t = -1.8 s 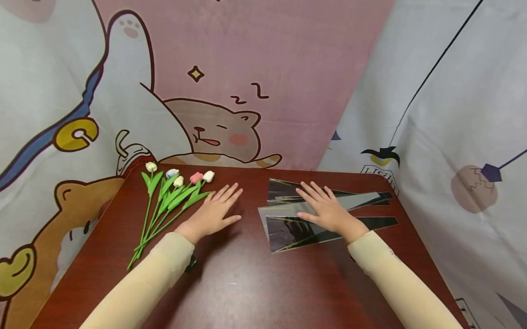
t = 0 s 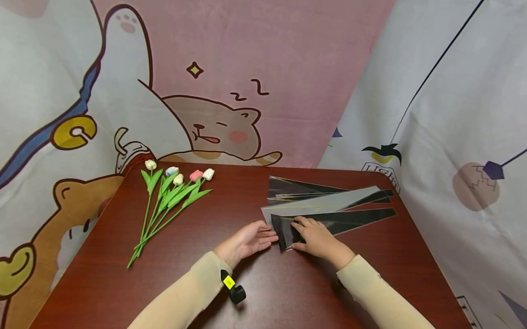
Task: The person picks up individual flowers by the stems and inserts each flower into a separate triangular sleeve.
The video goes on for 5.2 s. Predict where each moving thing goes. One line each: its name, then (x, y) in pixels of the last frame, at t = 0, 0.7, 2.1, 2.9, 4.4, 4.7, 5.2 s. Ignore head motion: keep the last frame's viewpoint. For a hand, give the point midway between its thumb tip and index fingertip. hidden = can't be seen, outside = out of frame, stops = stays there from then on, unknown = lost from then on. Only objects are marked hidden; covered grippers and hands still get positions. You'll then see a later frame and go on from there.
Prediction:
white tulip with green stem: (150, 194) (150, 194) (150, 194) (150, 194) (150, 194) (150, 193) (150, 181)
left hand: (273, 230) (276, 226) (266, 227) (268, 221) (142, 232) (140, 234) (137, 224)
right hand: (294, 235) (284, 230) (282, 224) (282, 221) (290, 220) stops

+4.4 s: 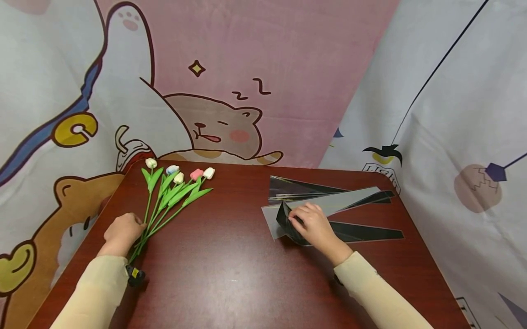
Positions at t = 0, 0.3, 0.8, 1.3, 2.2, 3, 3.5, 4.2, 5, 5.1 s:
white tulip with green stem: (151, 192) (151, 191) (151, 179) (146, 162) (164, 161) (176, 179) (193, 182) (203, 191) (212, 203) (214, 202)
black triangular flower sleeve: (336, 232) (337, 231) (337, 232) (336, 232) (334, 231) (331, 231) (327, 231) (323, 230) stops
left hand: (142, 231) (140, 233) (137, 223) (148, 208) (199, 202) (227, 205) (238, 207) (250, 209) (254, 211) (254, 211)
right hand: (291, 220) (292, 220) (292, 220) (290, 220) (289, 221) (284, 221) (279, 221) (274, 219) stops

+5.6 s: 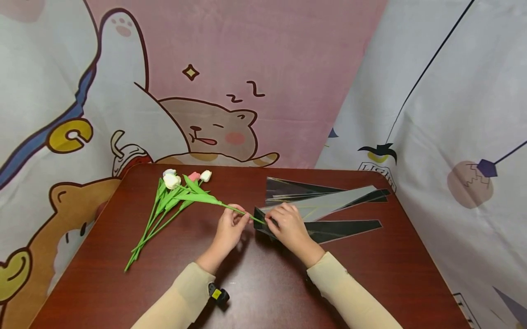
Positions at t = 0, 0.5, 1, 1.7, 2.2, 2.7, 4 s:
white tulip with green stem: (213, 200) (213, 202) (219, 203) (225, 207) (229, 210) (232, 207) (246, 217)

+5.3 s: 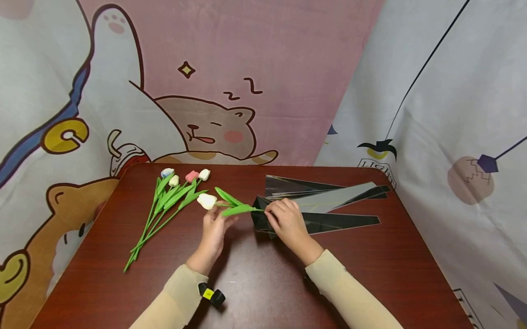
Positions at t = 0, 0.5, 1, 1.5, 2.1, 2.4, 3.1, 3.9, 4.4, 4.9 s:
white tulip with green stem: (249, 208) (249, 206) (254, 209) (255, 209) (259, 211) (260, 212) (263, 217) stops
left hand: (232, 207) (230, 205) (238, 209) (237, 208) (242, 211) (243, 212) (233, 213) (240, 211) (241, 210) (245, 211)

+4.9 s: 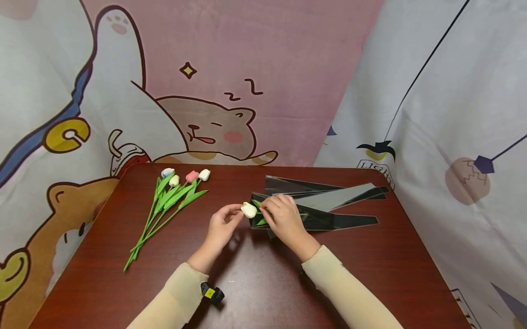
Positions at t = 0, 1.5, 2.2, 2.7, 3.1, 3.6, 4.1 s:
white tulip with green stem: (265, 215) (269, 216) (276, 208) (286, 204) (279, 198) (260, 183) (238, 174)
black triangular flower sleeve: (310, 218) (307, 217) (301, 214) (298, 211) (291, 206) (268, 187) (248, 179)
left hand: (245, 211) (251, 227) (251, 216) (250, 213) (239, 201) (250, 200) (246, 193)
right hand: (263, 209) (263, 204) (275, 194) (295, 201) (293, 194) (281, 178) (265, 170)

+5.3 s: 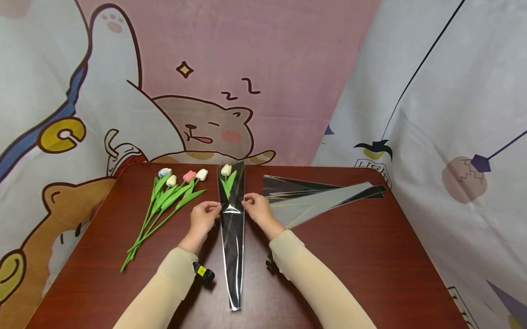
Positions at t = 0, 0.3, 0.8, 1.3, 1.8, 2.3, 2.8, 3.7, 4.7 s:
grey triangular flower sleeve: (311, 206) (311, 206) (311, 206) (311, 206) (311, 206) (309, 203) (312, 206) (321, 217) (324, 216)
left hand: (222, 206) (222, 210) (226, 215) (225, 212) (230, 212) (259, 228) (263, 224) (264, 222) (272, 218)
right hand: (245, 200) (243, 207) (241, 210) (241, 207) (255, 210) (283, 220) (290, 226) (288, 227) (276, 220)

